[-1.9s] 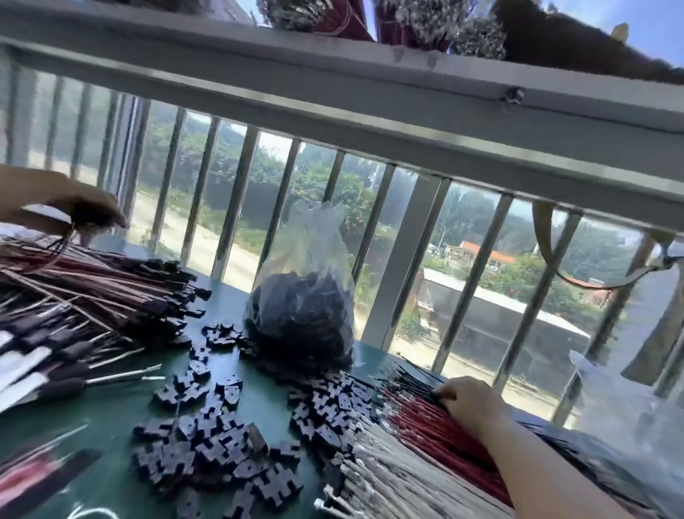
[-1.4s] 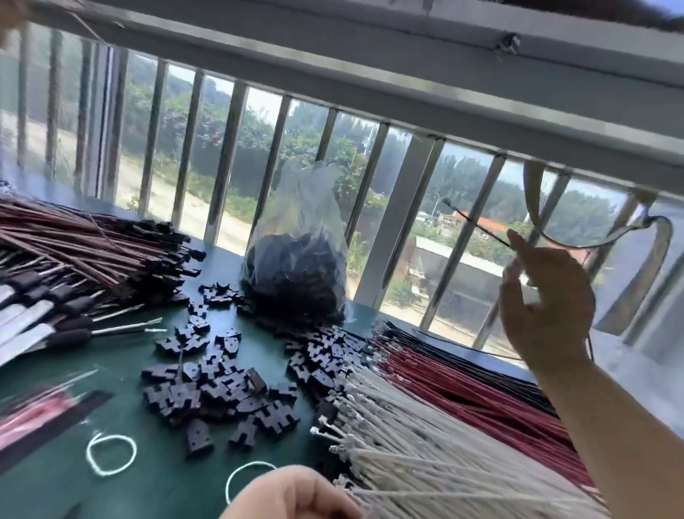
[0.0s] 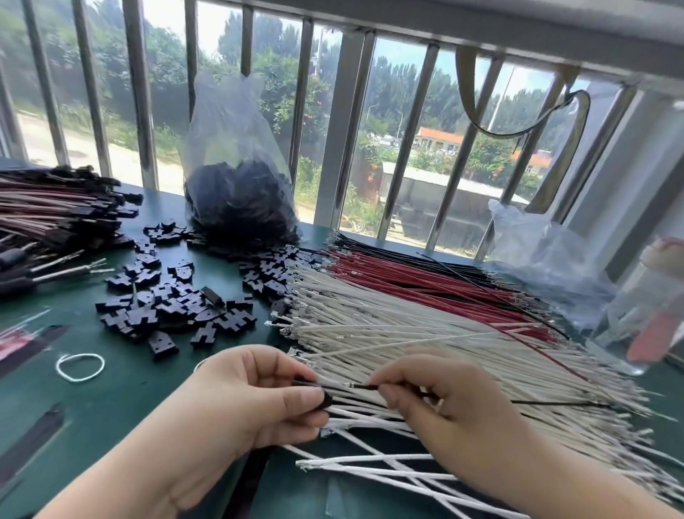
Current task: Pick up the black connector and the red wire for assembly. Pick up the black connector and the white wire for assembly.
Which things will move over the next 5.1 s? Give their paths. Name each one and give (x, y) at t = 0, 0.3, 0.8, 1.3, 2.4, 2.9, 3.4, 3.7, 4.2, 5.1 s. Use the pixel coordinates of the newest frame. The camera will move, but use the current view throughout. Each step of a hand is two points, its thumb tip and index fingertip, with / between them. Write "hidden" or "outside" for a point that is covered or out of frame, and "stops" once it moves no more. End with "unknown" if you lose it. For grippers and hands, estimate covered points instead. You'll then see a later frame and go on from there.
black connector housing: (313, 394) (322, 401) (327, 403) (339, 407) (326, 402) (324, 401) (332, 404) (333, 402) (342, 418) (346, 420)
black wire: (513, 402) (516, 403) (513, 409) (511, 400) (461, 419) (376, 406) (367, 402) (543, 430) (537, 439) (520, 430)
red wire: hidden hidden hidden hidden (399, 275) (397, 423) (545, 436) (542, 415) (536, 421) (542, 465)
left hand: (323, 428)/(322, 400) (328, 451)/(329, 409) (344, 445)/(335, 410) (361, 430)/(338, 419) (328, 410)/(318, 402) (329, 411)/(322, 397) (334, 416)/(322, 401) (334, 414)/(326, 403) (347, 431)/(338, 423) (348, 432)/(347, 424)
right hand: (375, 393)/(358, 377) (380, 396)/(360, 393) (375, 399)/(359, 400) (355, 408)/(344, 397) (404, 271)/(396, 275) (395, 438)/(379, 425) (381, 424)/(371, 420) (389, 411)/(381, 413) (382, 420)/(376, 423) (374, 419)/(372, 424)

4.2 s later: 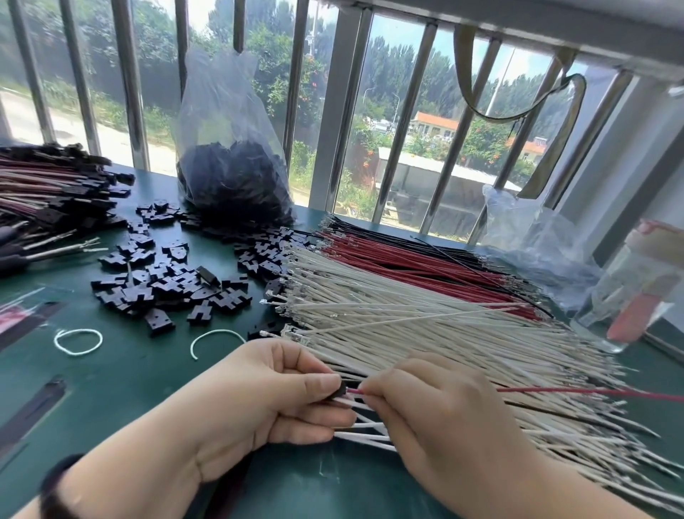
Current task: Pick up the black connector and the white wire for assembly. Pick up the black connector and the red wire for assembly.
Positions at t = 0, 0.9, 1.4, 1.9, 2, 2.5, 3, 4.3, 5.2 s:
black connector housing: (336, 388) (340, 390) hidden hidden hidden hidden outside stops
black wire: (518, 406) (503, 399) hidden hidden hidden hidden outside stops
red wire: (518, 390) (522, 430) hidden hidden hidden hidden outside stops
black connector housing: hidden hidden hidden hidden hidden (200, 285) (294, 410) (318, 438) (321, 458)
white wire: hidden hidden hidden (334, 434) (340, 435) (366, 395) (356, 427) (438, 455) (447, 463)

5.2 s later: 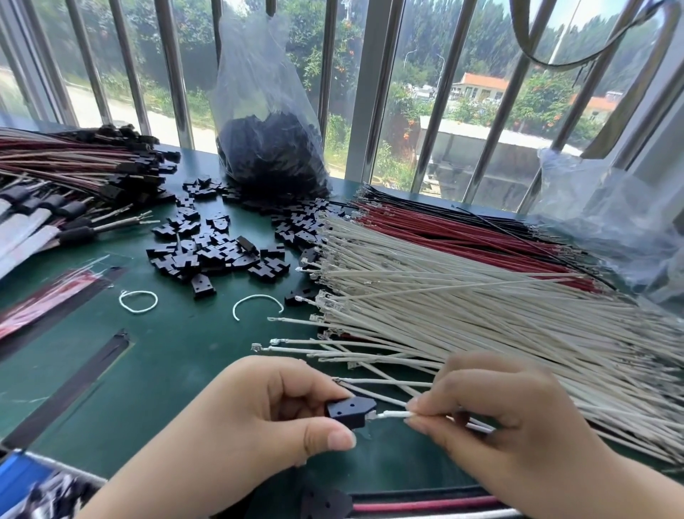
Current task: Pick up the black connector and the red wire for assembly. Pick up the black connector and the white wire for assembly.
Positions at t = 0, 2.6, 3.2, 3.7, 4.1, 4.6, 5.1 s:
black connector housing: (351, 411) hidden (335, 277) (341, 283) (338, 280) (337, 279) (343, 288)
white wire: (481, 427) hidden (434, 268) (484, 267) (497, 272) (491, 268) (485, 273)
red wire: hidden hidden (420, 194) (500, 284) (507, 291) (505, 292) (506, 297)

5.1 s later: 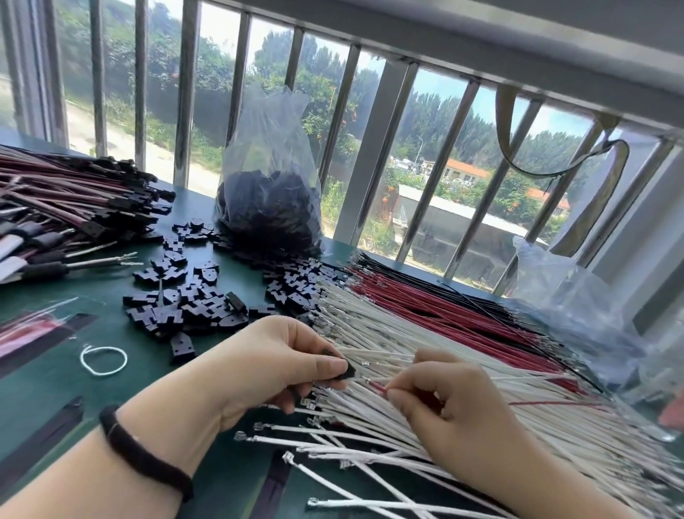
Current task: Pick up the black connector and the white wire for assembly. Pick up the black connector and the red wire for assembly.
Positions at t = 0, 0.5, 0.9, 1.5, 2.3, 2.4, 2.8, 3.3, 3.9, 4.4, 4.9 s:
black connector housing: (342, 370) (345, 367) (349, 382) (341, 374) (330, 363) (329, 364) (333, 378) (335, 372) (340, 378) (347, 373) (352, 374)
white wire: (492, 373) (499, 375) (493, 381) (471, 378) (442, 375) (446, 376) hidden hidden hidden hidden hidden
red wire: (513, 403) (512, 398) (498, 400) (472, 399) (436, 397) (444, 393) (370, 388) (525, 421) (545, 440) (604, 461) (607, 458)
black wire: hidden hidden hidden hidden (458, 193) (452, 224) (520, 390) (502, 386) (498, 381) (505, 382) (510, 381)
left hand: (348, 370)/(352, 373) (355, 373)/(356, 378) (356, 384)/(361, 386) unknown

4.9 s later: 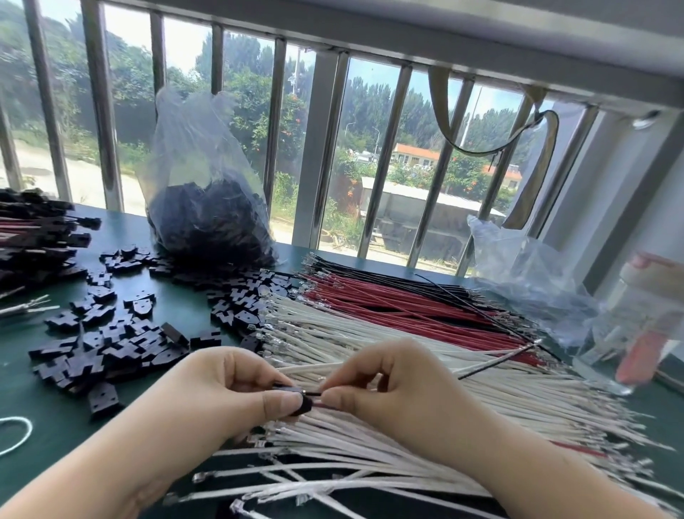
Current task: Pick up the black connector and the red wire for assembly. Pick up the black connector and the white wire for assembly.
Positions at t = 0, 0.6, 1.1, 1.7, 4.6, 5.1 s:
black connector housing: (295, 399) (304, 411) (286, 391) (296, 404) outside outside
red wire: (561, 445) (575, 447) (444, 419) (358, 412) outside outside
black wire: (462, 376) (458, 375) (473, 317) (428, 388) outside outside
left hand: (322, 407)/(305, 390) (337, 431)/(312, 411) (285, 424)/(291, 395) (297, 462)/(304, 405) unknown
right hand: (311, 398)/(312, 392) (312, 410)/(337, 425) (430, 328)/(411, 317) (335, 410)/(328, 409) unknown

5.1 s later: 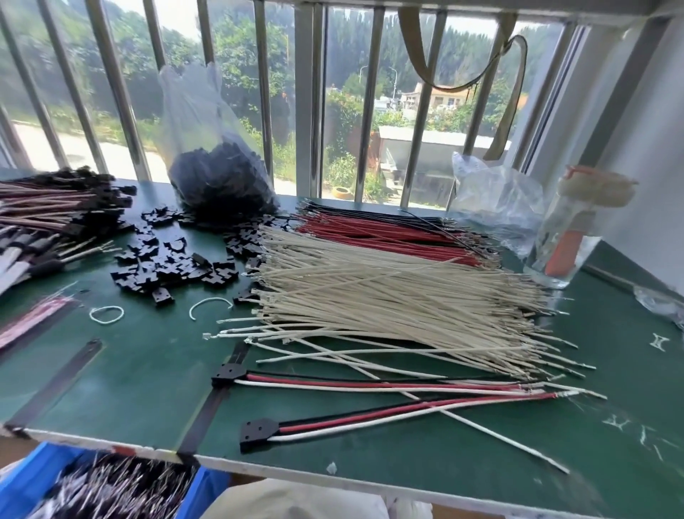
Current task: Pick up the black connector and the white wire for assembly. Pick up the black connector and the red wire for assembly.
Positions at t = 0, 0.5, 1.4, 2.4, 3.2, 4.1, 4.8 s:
black connector housing: hidden hidden (228, 285) (245, 315) (248, 318) (255, 323) (266, 331)
white wire: hidden hidden (330, 296) (280, 313) (317, 309) (289, 318) (292, 321)

